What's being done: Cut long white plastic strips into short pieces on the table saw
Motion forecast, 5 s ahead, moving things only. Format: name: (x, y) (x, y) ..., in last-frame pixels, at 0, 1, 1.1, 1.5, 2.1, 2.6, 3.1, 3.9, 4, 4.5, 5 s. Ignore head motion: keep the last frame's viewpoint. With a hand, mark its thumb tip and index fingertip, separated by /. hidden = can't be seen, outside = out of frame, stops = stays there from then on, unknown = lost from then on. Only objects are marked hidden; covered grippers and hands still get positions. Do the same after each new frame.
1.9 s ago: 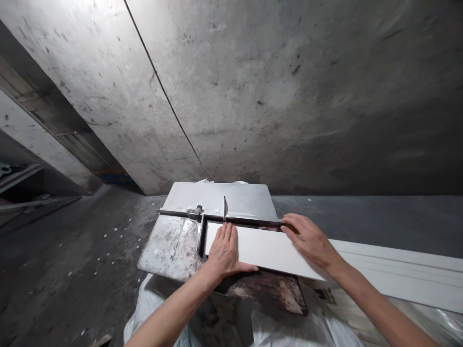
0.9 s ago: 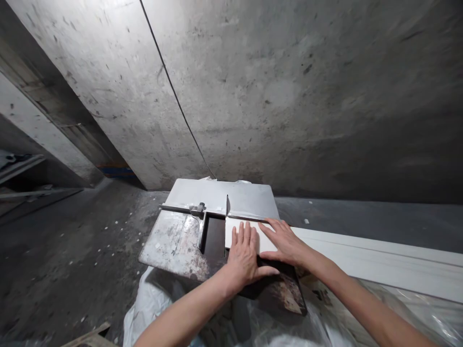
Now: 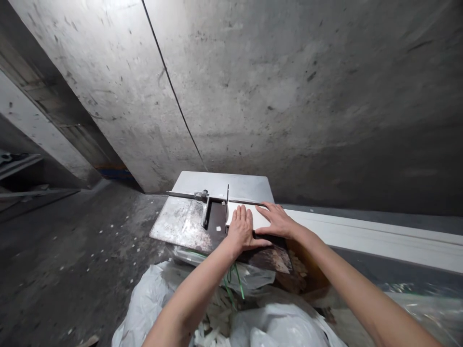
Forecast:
bundle of long white plastic strips: (340, 232) (379, 289) (376, 288) (363, 282) (367, 282) (360, 295) (327, 273) (318, 266) (322, 266) (343, 267) (344, 231)
sliding metal saw table top: (222, 215) (220, 246) (220, 246) (220, 246) (220, 246) (220, 246) (220, 246) (220, 246) (220, 246) (221, 239) (221, 214)
tiny white plastic offcut: (218, 228) (220, 237) (221, 239) (139, 239) hidden hidden hidden hidden hidden hidden hidden
left hand: (273, 246)/(249, 210) (219, 246)/(225, 234) (220, 254)/(226, 243) (132, 261)/(130, 265) (260, 285)/(250, 242) (258, 287)/(241, 239) (248, 272)/(228, 231) (245, 270)/(223, 230) (244, 270)/(223, 230) (220, 257)/(219, 227) (221, 228)/(219, 207)
right hand: (257, 231)/(256, 207) (261, 269)/(262, 241) (260, 269)/(261, 241) (259, 268)/(260, 240) (241, 265)/(235, 240) (285, 284)/(283, 249) unknown

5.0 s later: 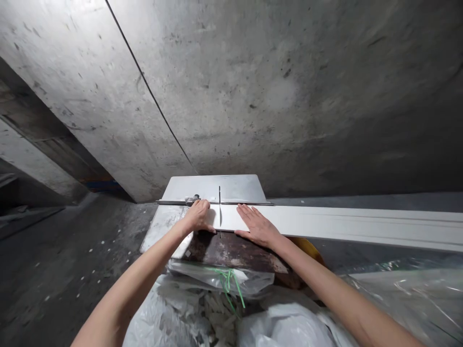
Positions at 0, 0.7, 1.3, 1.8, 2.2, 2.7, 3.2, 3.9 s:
bundle of long white plastic strips: (333, 223) (346, 270) (326, 268) (344, 270) (353, 273) (332, 266) (312, 261) (314, 262)
sliding metal saw table top: (214, 218) (214, 252) stops
bunch of short white plastic pieces: (213, 217) (214, 290) hidden hidden hidden hidden hidden hidden
left hand: (214, 233)/(210, 211) (211, 326)/(216, 266) (176, 300)/(174, 263) (263, 300)/(243, 243) (264, 287)/(242, 242) (245, 275)/(220, 237) (245, 276)/(217, 235) (234, 274)/(213, 236)
right hand: (236, 231)/(236, 208) (246, 272)/(247, 241) (226, 268)/(225, 240) (243, 236)/(234, 221) (307, 282)/(296, 243) (280, 260)/(270, 245) (287, 234)/(294, 243) (240, 272)/(242, 239)

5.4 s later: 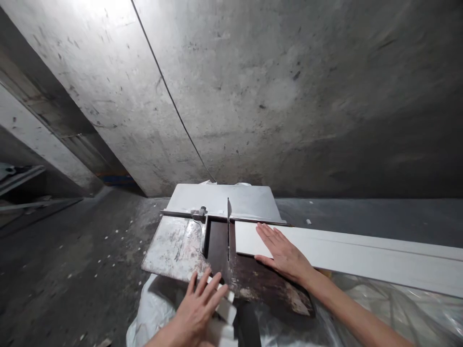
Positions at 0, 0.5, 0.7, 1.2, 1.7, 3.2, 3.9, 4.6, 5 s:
bundle of long white plastic strips: (344, 253) (326, 249) (328, 247) (328, 212) (377, 250) (332, 214) (328, 248) (320, 226) (333, 220)
sliding metal saw table top: (224, 237) (224, 237) (222, 235) (222, 207) (221, 230) (223, 209) (222, 233) (223, 220) (223, 215)
bunch of short white plastic pieces: hidden hidden hidden (222, 206) (223, 230) (222, 206) (213, 302) hidden hidden
left hand: outside/(223, 285) (198, 252)/(191, 223) (218, 255)/(216, 212) (221, 219)/(217, 191) (217, 244)/(217, 216) (222, 221)/(218, 197) (206, 302)/(208, 260) (221, 234)/(218, 199) (221, 227)/(218, 201)
right hand: (257, 255)/(259, 228) (219, 248)/(222, 223) (225, 251)/(225, 227) (237, 217)/(237, 199) (240, 251)/(242, 221) (239, 220)/(239, 201) (223, 251)/(224, 225) (239, 232)/(240, 210) (237, 225)/(238, 204)

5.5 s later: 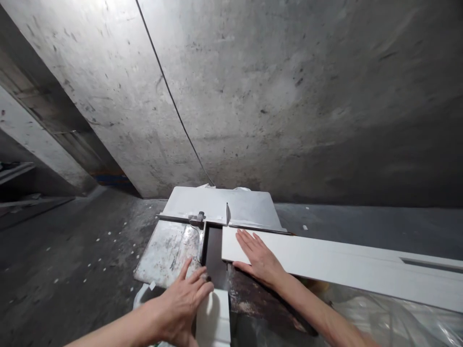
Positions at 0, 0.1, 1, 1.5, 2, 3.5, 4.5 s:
bundle of long white plastic strips: (336, 263) (326, 260) (322, 221) (342, 262) (319, 260) (323, 261) (298, 219)
sliding metal saw table top: (221, 243) (221, 243) (222, 213) (221, 242) (220, 243) (220, 243) (222, 214)
bunch of short white plastic pieces: hidden hidden (220, 211) (219, 245) hidden hidden hidden
left hand: outside/(215, 288) (206, 333)/(205, 280) (221, 225)/(217, 197) (215, 272)/(214, 230) (203, 281)/(199, 241) outside/(224, 296) (221, 225)/(217, 196)
right hand: (234, 262)/(234, 234) (220, 260)/(222, 233) (236, 224)/(238, 205) (245, 263)/(246, 233) (209, 255)/(215, 229) (232, 261)/(233, 233) (236, 223)/(237, 204)

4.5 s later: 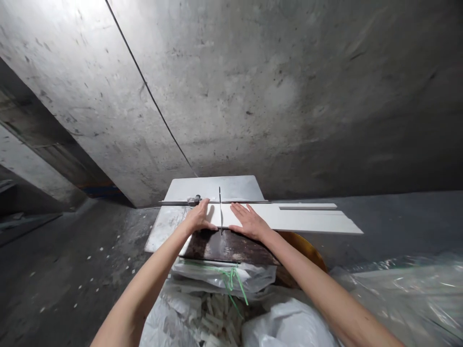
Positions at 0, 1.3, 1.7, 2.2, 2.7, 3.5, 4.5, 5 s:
bundle of long white plastic strips: (289, 218) (279, 255) (273, 221) (293, 254) (262, 256) (259, 217) (245, 254) (246, 259)
sliding metal saw table top: (215, 219) (214, 250) (215, 222) (215, 248) (216, 251) (215, 219) (216, 252) (216, 252)
bunch of short white plastic pieces: hidden hidden (214, 218) (214, 248) hidden hidden hidden hidden
left hand: (215, 230)/(209, 201) (215, 268)/(209, 224) (214, 233)/(209, 202) (210, 276)/(209, 233) (198, 291)/(194, 252) (215, 230)/(209, 201) (199, 286)/(202, 265) (221, 277)/(219, 255)
right hand: (230, 226)/(230, 207) (221, 265)/(222, 236) (229, 229)/(232, 209) (236, 265)/(237, 234) (203, 261)/(209, 236) (231, 227)/(231, 208) (208, 262)/(210, 236) (226, 244)/(221, 238)

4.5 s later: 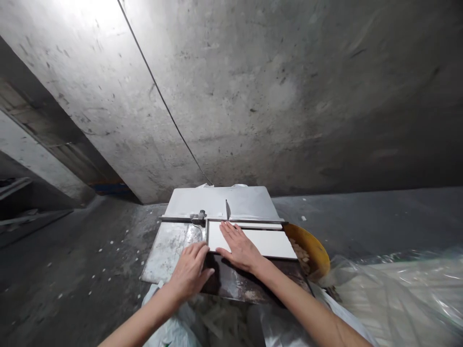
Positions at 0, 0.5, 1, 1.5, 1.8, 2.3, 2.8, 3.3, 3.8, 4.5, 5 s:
bundle of long white plastic strips: (251, 241) (252, 245) (256, 250) (241, 240) (238, 237) (245, 237) (246, 235) (249, 236) (253, 211) (260, 237) (260, 238)
sliding metal saw table top: (223, 238) (223, 238) (223, 238) (223, 238) (223, 238) (223, 238) (223, 238) (223, 238) (224, 215) (224, 238) (224, 238)
single short white plastic strip: hidden (217, 228) (216, 231) (305, 276) outside hidden hidden hidden hidden hidden hidden
bunch of short white plastic pieces: hidden hidden hidden hidden hidden hidden hidden hidden (221, 212) (224, 273) hidden
left hand: (209, 268)/(211, 250) (229, 261)/(226, 242) (228, 265)/(222, 237) (219, 247)/(218, 231) (218, 247)/(215, 230) (221, 245)/(221, 230) (244, 254)/(237, 233) (229, 249)/(228, 228) (219, 222)/(217, 206) (215, 299)/(221, 260) (208, 267)/(211, 248)
right hand: (216, 249)/(217, 226) (233, 232)/(228, 227) (223, 232)/(222, 233) (318, 294)/(314, 276) outside (330, 251)/(318, 241) (274, 236)/(280, 226) (247, 250)/(246, 227) (243, 220)/(243, 205) (250, 249)/(248, 229) (236, 248)/(231, 231)

